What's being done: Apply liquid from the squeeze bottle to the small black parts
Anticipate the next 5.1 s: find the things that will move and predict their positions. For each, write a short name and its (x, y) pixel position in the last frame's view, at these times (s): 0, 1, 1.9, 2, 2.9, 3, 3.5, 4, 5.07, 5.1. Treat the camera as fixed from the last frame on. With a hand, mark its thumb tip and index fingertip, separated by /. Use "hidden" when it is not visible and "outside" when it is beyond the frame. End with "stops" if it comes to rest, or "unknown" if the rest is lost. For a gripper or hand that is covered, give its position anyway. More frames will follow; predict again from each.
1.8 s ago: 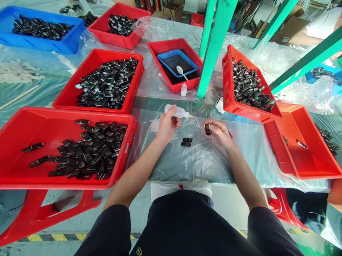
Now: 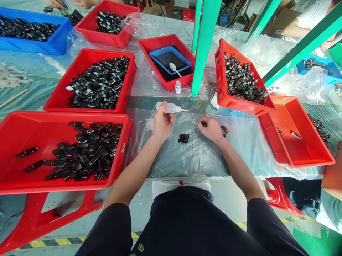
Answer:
translucent squeeze bottle: (169, 108) (170, 108) (175, 111) stops
small black part: (204, 124) (211, 114) (197, 120) (197, 120) (196, 122) (196, 122) (197, 120) stops
left hand: (164, 96)/(169, 108) (165, 97)/(168, 109) (176, 104)/(177, 113) (177, 104)/(177, 113) (179, 108)/(177, 115) (179, 108)/(177, 115) (178, 106)/(178, 113) stops
right hand: (198, 123)/(201, 127) (208, 110)/(208, 112) (195, 123)/(191, 120) (195, 123)/(191, 120) (196, 124)/(192, 124) (196, 124)/(192, 124) (200, 119)/(192, 120) (195, 122)/(194, 116) stops

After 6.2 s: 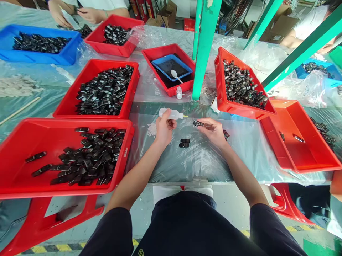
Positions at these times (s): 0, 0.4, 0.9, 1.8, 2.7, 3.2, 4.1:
translucent squeeze bottle: (171, 114) (170, 114) (171, 114) (173, 115) (180, 119) (179, 118) (177, 118)
small black part: (198, 124) (197, 125) (185, 137) stops
small black part: (226, 134) (226, 134) (226, 134) (203, 125) (200, 127) (198, 127) (197, 126)
left hand: (170, 106)/(173, 115) (167, 104)/(171, 114) (169, 106)/(172, 116) (173, 107)/(175, 118) (184, 114)/(182, 119) (183, 113)/(181, 120) (180, 114)/(180, 120)
right hand: (196, 127)/(195, 122) (200, 122)/(196, 131) (189, 135)/(187, 131) (201, 126)/(201, 119) (197, 129)/(195, 120) (198, 130)/(196, 117) (197, 129)/(194, 127)

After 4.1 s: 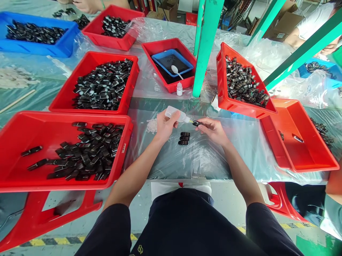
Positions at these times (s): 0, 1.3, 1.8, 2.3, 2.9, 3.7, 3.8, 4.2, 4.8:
translucent squeeze bottle: (177, 114) (175, 113) (176, 112) (176, 113) (174, 111) (170, 110) stops
small black part: (197, 124) (198, 121) (198, 120) (199, 121) (200, 118) (186, 130) stops
small black part: (222, 138) (222, 138) (222, 138) (222, 138) (222, 138) (222, 138) (222, 138) (215, 134) (212, 118)
left hand: (180, 111)/(180, 117) (177, 108)/(179, 115) (178, 108)/(179, 116) (178, 108)/(179, 116) (176, 106)/(177, 114) (169, 101)/(173, 113) stops
right hand: (197, 126)/(194, 124) (198, 123)/(195, 118) (198, 123)/(195, 118) (198, 124)/(195, 119) (200, 121)/(198, 118) (214, 128)/(218, 128) (217, 134)/(220, 131) (213, 134)/(217, 134) (211, 119)/(212, 118)

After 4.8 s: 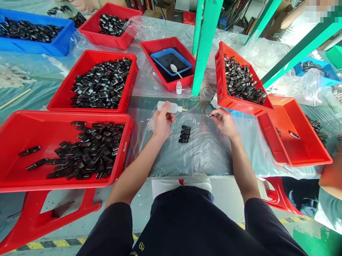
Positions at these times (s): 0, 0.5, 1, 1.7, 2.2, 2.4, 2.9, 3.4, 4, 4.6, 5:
translucent squeeze bottle: (169, 107) (171, 108) (171, 109) (173, 109) (176, 111) stops
small black part: (212, 115) (209, 116) (208, 120) (198, 118) stops
left hand: (168, 98)/(172, 110) (169, 98)/(173, 110) (171, 99)/(174, 111) (174, 100)/(175, 112) (178, 104)/(179, 115) (181, 106)/(180, 114) (182, 106)/(181, 114) (181, 108)/(180, 115) (178, 106)/(181, 112) stops
right hand: (211, 117)/(211, 116) (205, 117)/(208, 114) (201, 117)/(204, 123) (197, 121)/(195, 118) (198, 121)/(194, 119) (198, 121)/(194, 119) (199, 121)/(194, 119) (198, 121)/(194, 120) (200, 118)/(192, 117) (198, 122)/(194, 116) (197, 121)/(194, 117)

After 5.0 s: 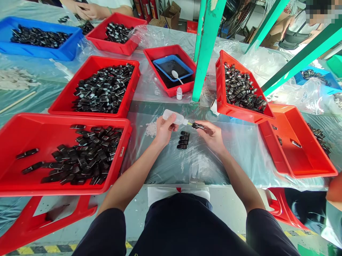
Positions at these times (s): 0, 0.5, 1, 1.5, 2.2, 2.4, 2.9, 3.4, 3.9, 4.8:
translucent squeeze bottle: (175, 117) (176, 118) (176, 118) (171, 111) (178, 117) (177, 117) (180, 119) (181, 120) (181, 121) (179, 118)
small black part: (197, 126) (198, 126) (198, 126) (197, 127) (194, 128) (187, 130) stops
left hand: (176, 113)/(179, 119) (177, 114)/(180, 119) (177, 114)/(180, 118) (174, 110)/(175, 110) (181, 121)/(176, 114) (180, 121)/(177, 114) (183, 123)/(179, 115) (184, 122)/(179, 117) (184, 123)/(179, 117) (182, 121)/(178, 115)
right hand: (196, 129)/(193, 123) (196, 130)/(194, 124) (196, 129)/(194, 124) (196, 129)/(195, 126) (190, 129)/(192, 128) (184, 131)/(183, 130) (237, 96)/(239, 98) (227, 89)/(239, 79) unknown

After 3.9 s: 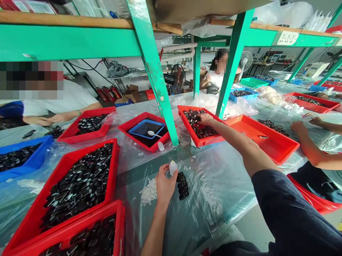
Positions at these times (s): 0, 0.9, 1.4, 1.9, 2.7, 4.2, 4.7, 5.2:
translucent squeeze bottle: (173, 169) (170, 166) (173, 166) (168, 167) (169, 165) (167, 165) (166, 170) (159, 171)
handful of small black parts: hidden (206, 101) (214, 158) (212, 166) (216, 165) stops
small black part: hidden hidden hidden (197, 164) (188, 162) (186, 164) (186, 162) (185, 166)
left hand: (177, 169)/(170, 166) (174, 168)/(168, 165) (177, 169)/(170, 165) (174, 169)/(165, 166) (174, 168)/(165, 164) (173, 167)/(163, 163) (163, 166)/(167, 167) (158, 165)/(158, 174)

